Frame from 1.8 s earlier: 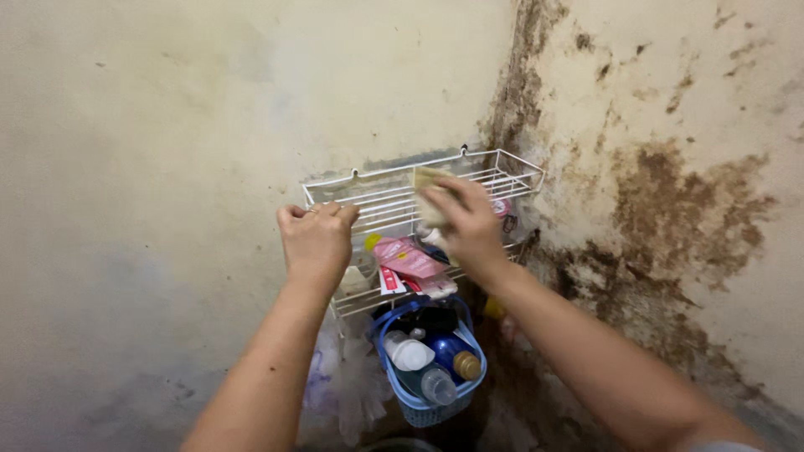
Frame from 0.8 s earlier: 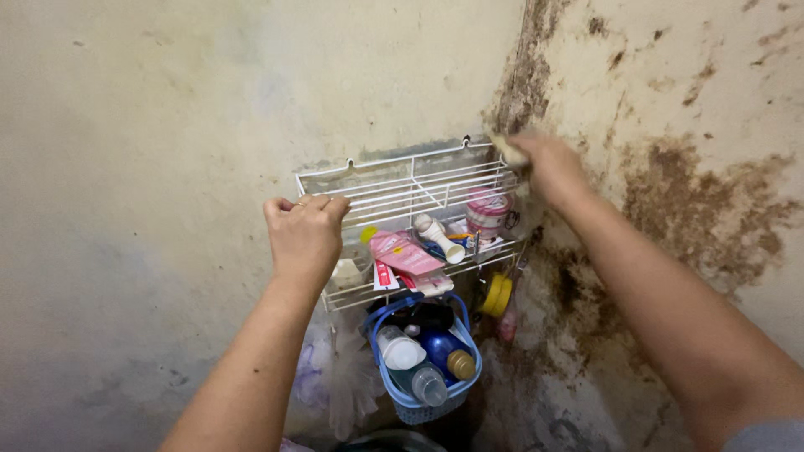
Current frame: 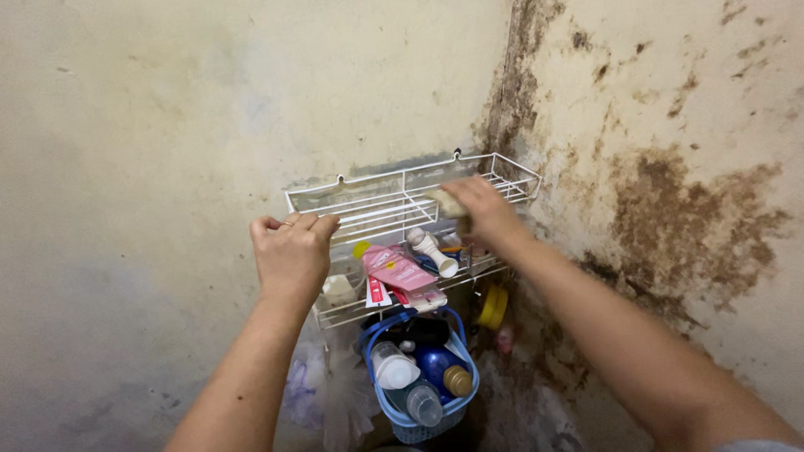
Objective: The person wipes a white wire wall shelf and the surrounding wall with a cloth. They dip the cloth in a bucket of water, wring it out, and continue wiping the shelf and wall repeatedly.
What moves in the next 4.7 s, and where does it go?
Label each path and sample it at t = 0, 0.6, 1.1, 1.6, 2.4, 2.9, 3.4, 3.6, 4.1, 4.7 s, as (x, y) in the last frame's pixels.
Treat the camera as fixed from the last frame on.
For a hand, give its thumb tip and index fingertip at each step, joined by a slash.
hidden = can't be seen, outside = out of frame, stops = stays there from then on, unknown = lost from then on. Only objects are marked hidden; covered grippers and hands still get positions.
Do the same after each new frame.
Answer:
beige cleaning cloth: (448, 203) (508, 203) (483, 213) (477, 212) (545, 192) (483, 187) (480, 191) (461, 198) (521, 200) (477, 224)
left hand: (321, 228)/(332, 225) (323, 226)/(334, 223) (324, 224)/(334, 222) (326, 220)/(333, 220) (367, 215)/(362, 217) (366, 213)/(362, 216) (368, 214)/(363, 219) stops
right hand: (457, 222)/(445, 182) (503, 233)/(513, 188) (506, 220)/(486, 192) (489, 238)/(487, 196) (541, 206)/(554, 174) (479, 203)/(496, 173) (486, 199)/(484, 190) (469, 198)/(473, 191) (526, 223)/(532, 190) (498, 243)/(483, 203)

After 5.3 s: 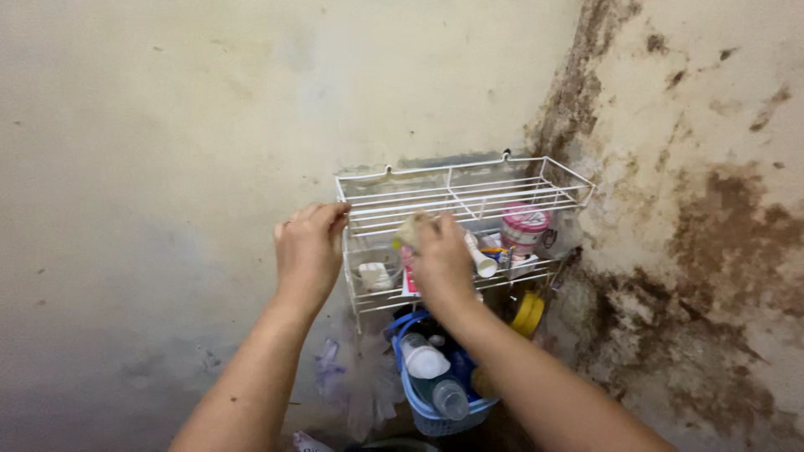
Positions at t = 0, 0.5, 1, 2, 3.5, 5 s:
beige cleaning cloth: (412, 231) (430, 267) (359, 242) (417, 171) (357, 181) (420, 188)
left hand: (344, 220)/(347, 209) (301, 242)/(308, 228) (282, 264)/(288, 250) (320, 252)/(320, 243) (349, 219)/(345, 223) (344, 217)/(340, 220)
right hand: (419, 252)/(415, 217) (439, 245)/(443, 236) (377, 242)/(366, 237) (402, 129)/(398, 156) (363, 182)/(348, 170) (434, 198)/(421, 191)

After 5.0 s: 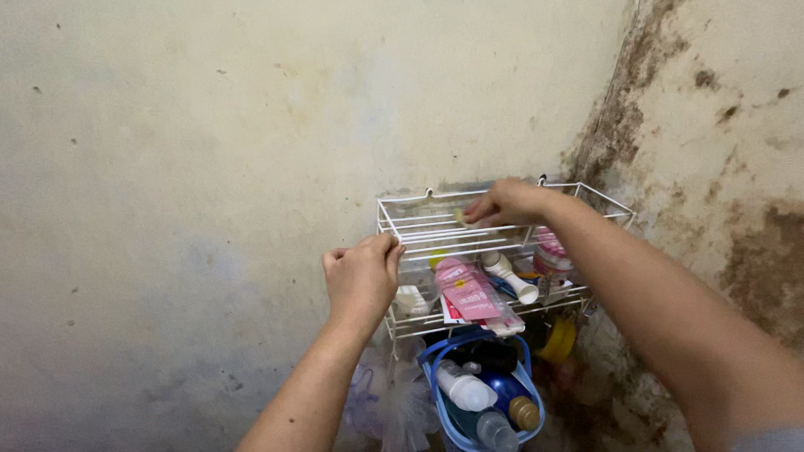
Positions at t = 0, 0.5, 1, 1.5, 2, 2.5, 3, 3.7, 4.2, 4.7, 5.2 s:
beige cleaning cloth: (465, 218) (446, 236) (509, 200) (550, 208) (509, 213) (506, 220) (498, 219) (511, 218) (520, 218) (592, 218) (562, 214)
left hand: (399, 248)/(395, 250) (398, 248)/(394, 250) (405, 244)/(389, 224) (453, 233)/(447, 233) (460, 233)/(441, 239) stops
right hand: (480, 229)/(465, 221) (436, 237)/(420, 234) (505, 203)/(489, 196) (563, 213)/(549, 208) (509, 216)/(496, 210) (511, 222)/(494, 217) (513, 229)/(494, 224) (576, 207)/(580, 198) (528, 224)/(519, 217) (592, 217)/(591, 213) (567, 239)/(558, 224)

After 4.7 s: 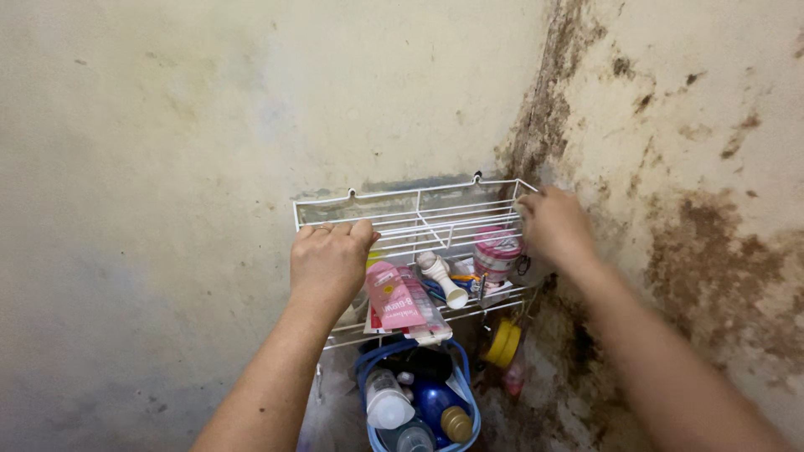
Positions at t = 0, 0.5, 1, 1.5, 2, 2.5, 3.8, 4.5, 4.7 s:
beige cleaning cloth: (520, 211) (489, 209) (446, 218) (547, 208) (536, 205) (510, 185) (430, 213) (517, 194) (501, 204)
right hand: (519, 211)/(520, 206) (494, 234)/(486, 219) (451, 246)/(447, 221) (550, 215)/(552, 200) (538, 224)/(535, 207) (506, 176)/(522, 178) (440, 221)/(429, 213) (521, 205)/(520, 196) (501, 205)/(502, 197)

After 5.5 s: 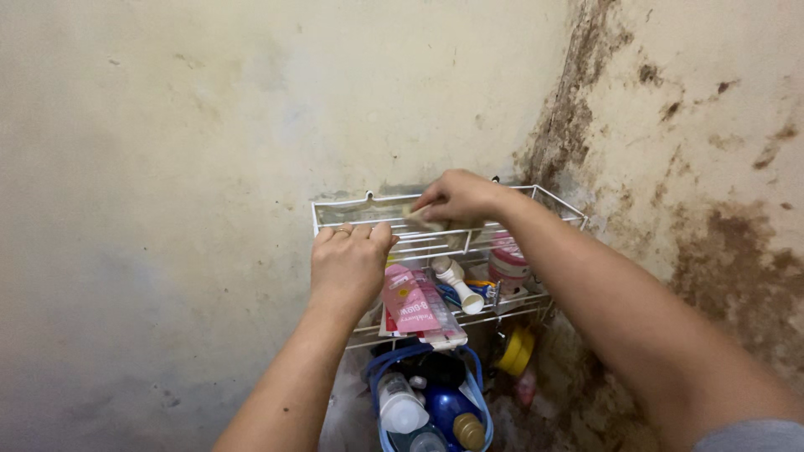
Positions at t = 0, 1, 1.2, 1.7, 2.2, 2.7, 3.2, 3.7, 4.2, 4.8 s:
beige cleaning cloth: (427, 218) (549, 211) (532, 214) (356, 231) (314, 292) (299, 294) (318, 268) (318, 309) (276, 286) (319, 329)
left hand: (393, 240)/(379, 245) (336, 249)/(333, 240) (327, 256)/(314, 237) (296, 288)/(286, 273) (284, 299)/(287, 294) (272, 265)/(294, 271) (316, 254)/(314, 249) (315, 307)/(311, 303) (284, 289)/(277, 289) (319, 324)/(320, 318)
right hand: (429, 221)/(418, 213) (548, 222)/(542, 207) (535, 220)/(530, 210) (353, 246)/(350, 229) (320, 319)/(298, 286) (359, 272)/(361, 254) (399, 238)/(400, 234) (398, 242)/(399, 236) (394, 254)/(400, 233) (395, 254)/(401, 231)

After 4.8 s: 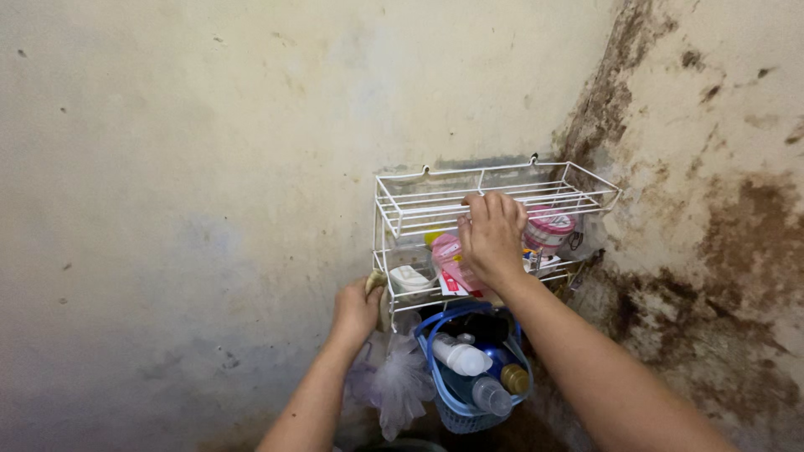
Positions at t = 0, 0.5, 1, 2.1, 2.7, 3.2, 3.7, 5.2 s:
beige cleaning cloth: (377, 293) (414, 271) (481, 223) (521, 223) (609, 174) (558, 186) hidden (492, 194)
left hand: (378, 288)/(376, 283) (416, 265)/(410, 264) (404, 220)/(396, 203) (403, 218)/(393, 223) (402, 220)/(392, 227) (402, 225)/(390, 231) stops
right hand: (459, 220)/(465, 200) (413, 296)/(418, 249) (474, 232)/(489, 210) (527, 231)/(530, 210) (615, 180)/(609, 173) (566, 190)/(575, 180) (570, 191)/(565, 180) (496, 191)/(492, 194)

